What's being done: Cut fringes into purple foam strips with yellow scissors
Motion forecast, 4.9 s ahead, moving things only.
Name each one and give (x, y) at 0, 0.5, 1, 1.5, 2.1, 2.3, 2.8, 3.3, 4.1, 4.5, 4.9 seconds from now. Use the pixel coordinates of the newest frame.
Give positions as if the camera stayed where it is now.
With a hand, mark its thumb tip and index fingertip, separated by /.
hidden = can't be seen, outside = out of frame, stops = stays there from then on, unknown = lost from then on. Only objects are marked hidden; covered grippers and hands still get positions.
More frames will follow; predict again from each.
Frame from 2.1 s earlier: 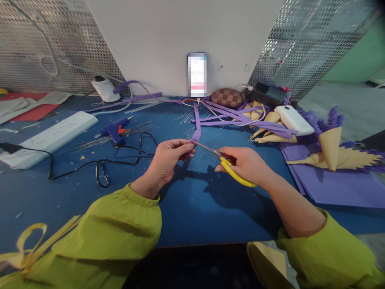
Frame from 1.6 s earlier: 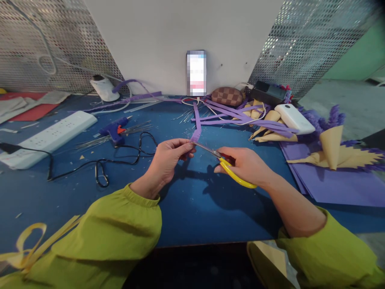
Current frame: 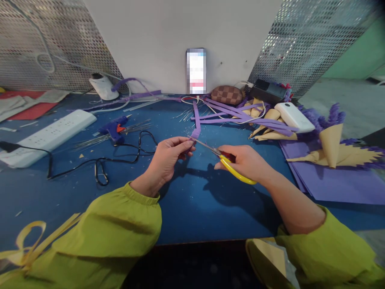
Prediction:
right hand: (213, 166)/(224, 164) (212, 166)/(223, 164) (213, 167)/(227, 165) (214, 168)/(224, 166) (214, 169)/(227, 166) (214, 168)/(224, 166) (212, 166)/(218, 158) (214, 166)/(223, 162) (216, 168)/(227, 167) (215, 167)/(224, 164) (214, 168)/(223, 163)

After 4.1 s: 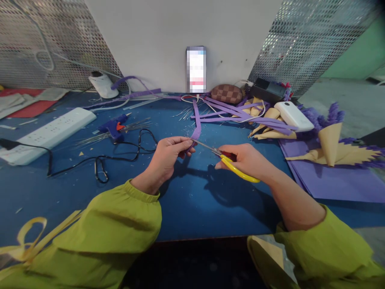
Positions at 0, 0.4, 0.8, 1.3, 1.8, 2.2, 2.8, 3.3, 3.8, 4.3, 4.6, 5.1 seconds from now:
left hand: (195, 141)/(195, 144) (196, 141)/(195, 143) (196, 141)/(195, 143) (195, 141)/(194, 143) (195, 143)/(193, 150) (196, 141)/(194, 146) (185, 134)/(188, 135) (195, 138)/(195, 141) stops
right hand: (215, 166)/(226, 165) (214, 165)/(223, 162) (214, 166)/(222, 161) (214, 165)/(227, 163) (213, 163)/(226, 162) (211, 163)/(223, 162) (214, 161)/(223, 160) (212, 162)/(223, 161) (212, 165)/(224, 165) (214, 167)/(222, 165) (215, 166)/(217, 163) (213, 166)/(221, 162)

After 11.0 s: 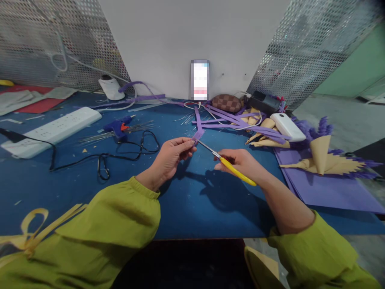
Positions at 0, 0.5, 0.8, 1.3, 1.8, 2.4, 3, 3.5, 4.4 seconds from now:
yellow-handled scissors: (224, 161) (222, 162) (222, 162) (221, 162) (221, 163) (216, 168) (214, 169) stops
left hand: (197, 142)/(195, 145) (196, 141)/(194, 144) (196, 141)/(195, 143) (196, 142)/(195, 143) (197, 144)/(194, 147) (192, 146)/(191, 151) stops
right hand: (214, 168)/(217, 165) (212, 168)/(220, 165) (211, 168)/(221, 164) (211, 166)/(224, 167) (211, 166)/(223, 167) (207, 172)/(216, 170) (207, 172)/(209, 163) stops

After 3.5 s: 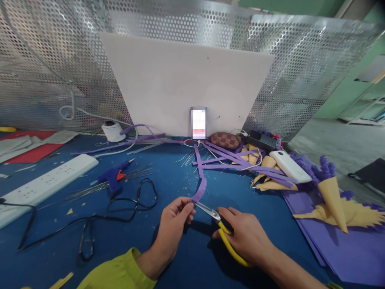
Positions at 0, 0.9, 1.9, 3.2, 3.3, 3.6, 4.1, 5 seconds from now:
yellow-handled scissors: (223, 227) (223, 227) (229, 229) stops
left hand: (195, 202)/(194, 205) (195, 203)/(194, 205) (198, 204)/(197, 206) (199, 208)/(199, 212) (199, 207)/(198, 212) (199, 207)/(197, 214) (200, 205)/(198, 211) (199, 205)/(197, 210)
right hand: (214, 231)/(216, 216) (215, 232)/(216, 216) (219, 237)/(219, 220) (218, 240)/(221, 233) (218, 241)/(224, 236) (218, 242)/(230, 240) (217, 237)/(227, 236) (217, 243)/(218, 224)

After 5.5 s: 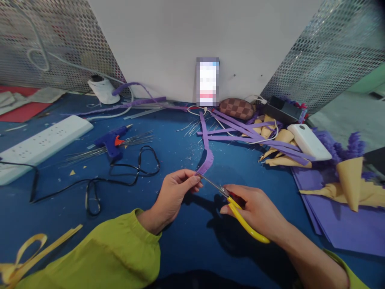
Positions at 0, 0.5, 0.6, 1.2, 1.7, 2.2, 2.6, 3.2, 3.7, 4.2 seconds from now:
right hand: (218, 208)/(225, 203) (218, 208)/(230, 207) (218, 208)/(230, 207) (217, 209)/(229, 207) (219, 207)/(231, 207) (219, 207)/(228, 205) (218, 206)/(227, 204) (218, 205)/(221, 195) (220, 207)/(222, 202) (219, 208)/(221, 194)

